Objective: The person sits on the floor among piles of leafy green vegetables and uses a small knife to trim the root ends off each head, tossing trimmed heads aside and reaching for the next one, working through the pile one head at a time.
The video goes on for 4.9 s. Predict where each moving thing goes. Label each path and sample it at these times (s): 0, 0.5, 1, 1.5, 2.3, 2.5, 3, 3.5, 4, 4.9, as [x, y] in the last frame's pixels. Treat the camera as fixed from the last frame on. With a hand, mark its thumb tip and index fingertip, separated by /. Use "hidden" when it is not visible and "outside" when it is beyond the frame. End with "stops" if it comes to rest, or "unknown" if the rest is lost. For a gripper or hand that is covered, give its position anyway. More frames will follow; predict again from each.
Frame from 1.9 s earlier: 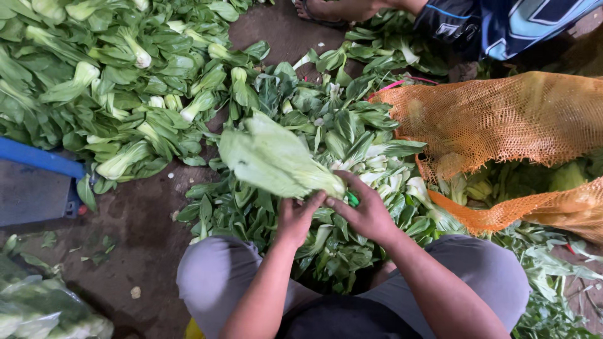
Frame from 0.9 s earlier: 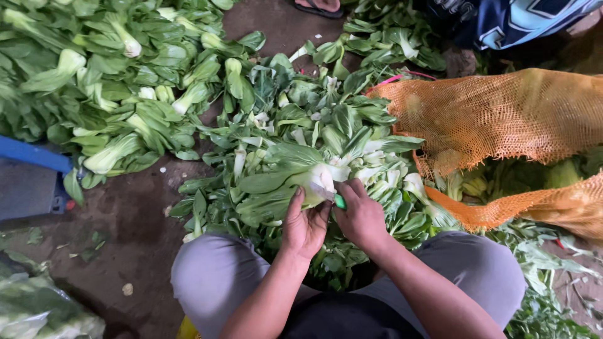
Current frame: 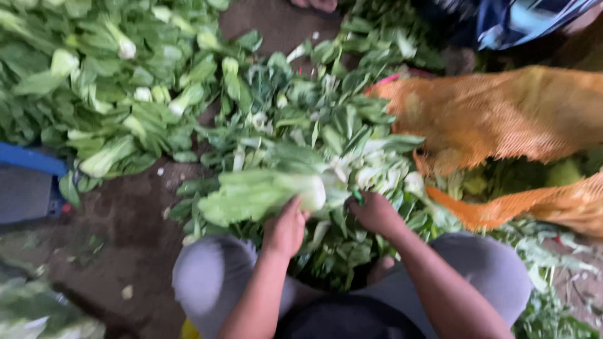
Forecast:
small knife with green handle: [356, 194] [344, 205] [355, 192] [366, 196] [330, 206] [333, 206] [355, 184] [343, 208] [471, 142] [381, 91]
bok choy head: [273, 193] [294, 172] [315, 168] [299, 178] [288, 193] [291, 195] [286, 192] [304, 200] hidden hidden
left hand: [296, 199]/[294, 181] [324, 198]/[296, 178] [322, 209]/[318, 184] [306, 192]/[314, 181] [298, 201]/[306, 187] [301, 202]/[311, 190] [295, 204]/[301, 195] [316, 213]/[325, 208] outside [305, 144]/[297, 129]
right hand: [349, 202]/[353, 201] [327, 219]/[329, 182] [333, 216]/[328, 193] [345, 202]/[347, 188] [332, 217]/[331, 193] [336, 215]/[334, 191] [340, 195]/[342, 188] [335, 222]/[334, 210] [445, 149]/[448, 147] [368, 98]/[374, 93]

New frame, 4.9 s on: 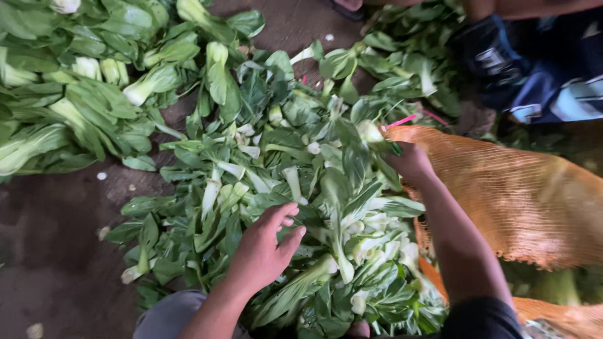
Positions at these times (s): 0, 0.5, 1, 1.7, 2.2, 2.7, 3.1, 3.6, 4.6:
small knife with green handle: [394, 148] [366, 278] outside [363, 307] outside [351, 323] [351, 333] hidden hidden
bok choy head: [361, 146] [336, 272] outside outside outside [315, 318] outside hidden hidden
left hand: [302, 233]/[295, 206] [352, 296]/[331, 250] outside/[316, 320] outside/[317, 325] [306, 308]/[302, 282] outside/[317, 286] outside/[318, 272] [170, 193]/[161, 177] [170, 217]/[162, 202]
right hand: [377, 154]/[384, 146] [342, 295]/[345, 266] outside/[348, 333] [360, 318]/[362, 300] outside/[333, 305] outside/[339, 295] outside/[331, 302] outside/[336, 309] unknown

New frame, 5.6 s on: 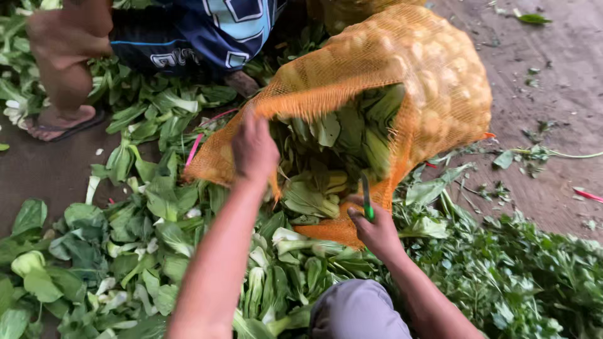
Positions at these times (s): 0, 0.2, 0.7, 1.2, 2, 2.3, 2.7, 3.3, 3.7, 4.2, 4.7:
small knife with green handle: [367, 205] [337, 157] [345, 140] hidden hidden hidden hidden hidden hidden hidden hidden
orange mesh sack: [377, 104] [373, 92] [340, 92] [337, 96] [243, 158] stops
left hand: [266, 127]/[262, 111] [237, 85]/[243, 81] [218, 67]/[238, 52] [216, 97]/[240, 77] outside outside outside outside outside outside outside
right hand: [350, 209]/[352, 196] [341, 171]/[350, 142] [351, 139]/[355, 105] [343, 126]/[336, 99] [339, 131]/[343, 125] [329, 109]/[334, 105] [336, 128]/[342, 123] [327, 118]/[336, 113] [321, 129]/[332, 123] [349, 137]/[364, 127] [311, 182]/[287, 147]

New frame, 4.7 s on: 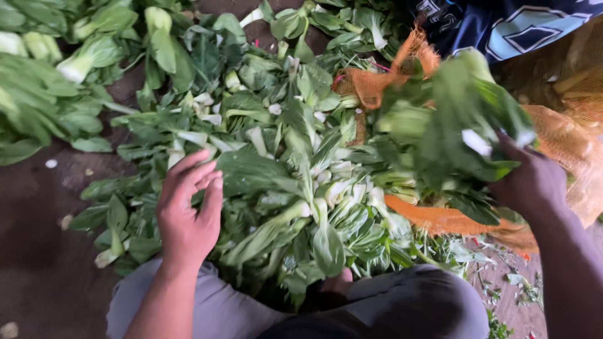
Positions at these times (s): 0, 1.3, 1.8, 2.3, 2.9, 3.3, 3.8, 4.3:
small knife with green handle: hidden [287, 190] [251, 215] [374, 223] [412, 213] [328, 278] [321, 277] [319, 263]
bunch of bok choy: [452, 127] [327, 181] stops
large bok choy head: hidden [216, 194] [161, 205] [130, 246] [264, 250] [296, 265] [306, 271] [304, 271]
left hand: [216, 179]/[211, 164] [190, 234]/[158, 202] [129, 226]/[90, 203] [72, 246]/[45, 215] [250, 246]/[237, 193] [309, 276]/[278, 247] [311, 274]/[289, 258] [308, 278]/[290, 261]
right hand: [478, 177]/[491, 143] [296, 196]/[271, 164] [262, 218]/[243, 176] [345, 235]/[341, 206] [401, 215]/[406, 196] [338, 275]/[330, 252] [325, 285]/[325, 257] [328, 272]/[325, 245]

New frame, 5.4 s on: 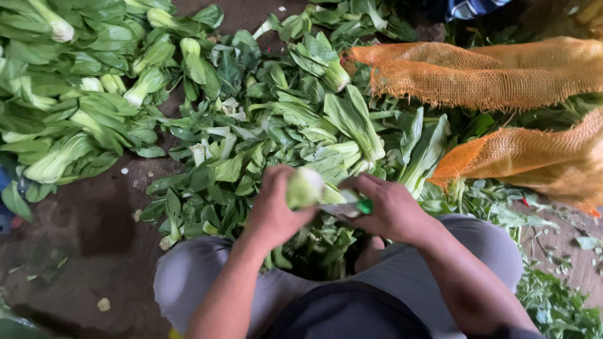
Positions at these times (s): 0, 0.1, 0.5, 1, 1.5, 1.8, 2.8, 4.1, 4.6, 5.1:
small knife with green handle: [358, 207] [364, 214] [352, 203] [357, 197] [352, 199] [344, 210] [375, 157] hidden [355, 191] [336, 199]
large bok choy head: [303, 191] [288, 182] [314, 209] [323, 192] [303, 189] [317, 202] [318, 200] hidden hidden hidden
bok choy head: [358, 125] [358, 125] [358, 125] [358, 125] [358, 125] [358, 125] [358, 125] [340, 94] [301, 174] [318, 187]
left hand: [315, 210]/[292, 172] [310, 198]/[280, 162] [319, 218]/[305, 176] [251, 170]/[199, 138] [320, 210]/[295, 173] [329, 222]/[311, 185] [302, 189]/[300, 184] [311, 170]/[299, 139] [318, 193]/[288, 154] [324, 196]/[302, 168]
right hand: [349, 227]/[341, 186] [350, 234]/[341, 186] [333, 223]/[328, 173] [342, 207]/[340, 169] [348, 206]/[334, 176] [355, 209]/[335, 185] [365, 166]/[365, 153] [354, 132]/[378, 100] [353, 196]/[341, 165] [342, 208]/[338, 177]

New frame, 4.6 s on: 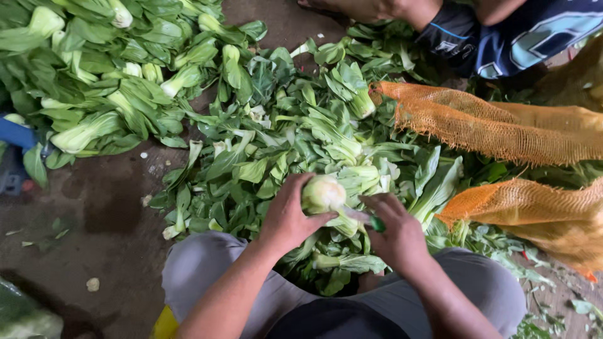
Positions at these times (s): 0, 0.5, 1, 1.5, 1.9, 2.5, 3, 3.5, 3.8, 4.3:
small knife with green handle: [371, 221] [349, 226] [376, 205] [364, 221] [372, 233] [368, 212] [385, 196] [375, 206] [367, 213] [350, 236]
bok choy head: [323, 196] [341, 210] [340, 216] [325, 215] [346, 230] [330, 241] hidden hidden hidden hidden
bok choy head: hidden hidden hidden hidden hidden hidden [329, 209] [326, 201] [343, 219] [325, 209]
left hand: [334, 217]/[312, 174] [339, 221]/[324, 189] [348, 232]/[326, 198] [331, 205]/[311, 184] [312, 193]/[303, 183] [329, 235]/[334, 225] [112, 73]/[118, 47] [305, 231]/[306, 206] [336, 238]/[339, 195] [332, 229]/[313, 188]
right hand: [368, 226]/[362, 194] [353, 236]/[354, 204] [373, 210]/[376, 199] [340, 235]/[344, 202] [351, 255]/[348, 213] [354, 219]/[350, 207] [373, 202]/[377, 193] [338, 232]/[352, 198] [352, 218]/[355, 202] [354, 243]/[349, 216]

